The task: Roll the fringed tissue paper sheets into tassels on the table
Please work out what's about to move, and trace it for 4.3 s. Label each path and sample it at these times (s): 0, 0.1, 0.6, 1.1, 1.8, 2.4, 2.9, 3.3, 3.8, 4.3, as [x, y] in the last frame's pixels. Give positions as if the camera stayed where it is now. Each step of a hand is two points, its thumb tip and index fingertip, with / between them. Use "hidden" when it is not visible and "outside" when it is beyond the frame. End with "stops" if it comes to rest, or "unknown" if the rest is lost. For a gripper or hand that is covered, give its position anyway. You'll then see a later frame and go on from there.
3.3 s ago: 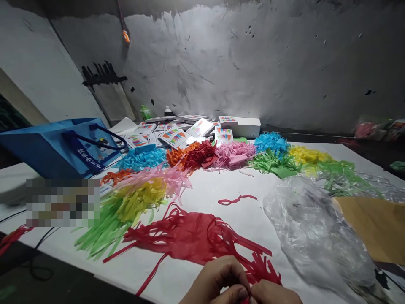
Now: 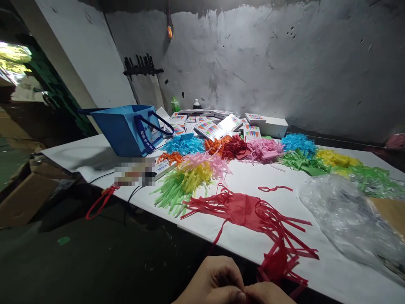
red tissue tassel: [276, 265] [276, 265] [225, 216] [190, 182] [189, 177] stops
red fringed tissue sheet: [244, 210] [244, 210] [244, 210] [244, 210] [253, 229] [256, 244] [256, 239] [250, 238] [259, 252] [258, 248]

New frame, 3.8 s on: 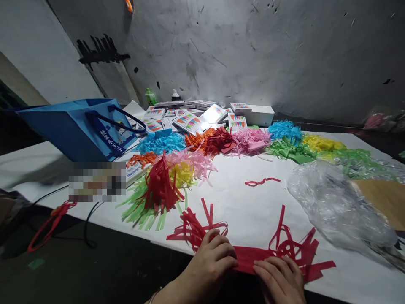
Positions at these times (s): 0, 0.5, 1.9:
left hand: [237, 263]/[240, 268] [227, 245]/[230, 253] [228, 259]/[231, 264]
right hand: [264, 273]/[255, 269] [265, 254]/[256, 251] [263, 268]/[260, 273]

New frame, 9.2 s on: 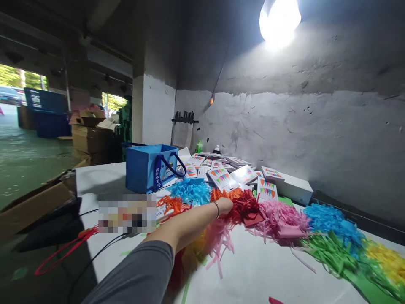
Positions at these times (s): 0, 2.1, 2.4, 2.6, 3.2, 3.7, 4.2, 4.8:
stack of orange fringed tissue sheets: [228, 199] [241, 216] outside outside outside outside outside outside
left hand: [236, 211]/[236, 206] [248, 187]/[242, 186] [274, 273]/[263, 267] [267, 284]/[265, 285] [270, 300]/[267, 289] [270, 302]/[264, 290] outside/[267, 297] outside/[269, 297]

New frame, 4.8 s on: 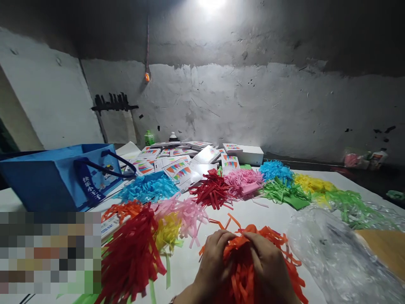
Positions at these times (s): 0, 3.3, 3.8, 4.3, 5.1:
stack of orange fringed tissue sheets: [248, 263] hidden [191, 184] stops

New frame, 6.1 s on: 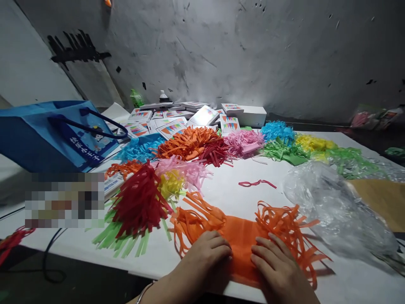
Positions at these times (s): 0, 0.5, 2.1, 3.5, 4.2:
orange fringed tissue sheet: [240, 243] [246, 245] [252, 249] [238, 243] [242, 246]
left hand: [230, 257]/[233, 264] [232, 227]/[231, 236] [236, 240]/[232, 241] [230, 226]/[224, 230] unknown
right hand: [267, 262]/[252, 261] [267, 239]/[265, 246] unknown

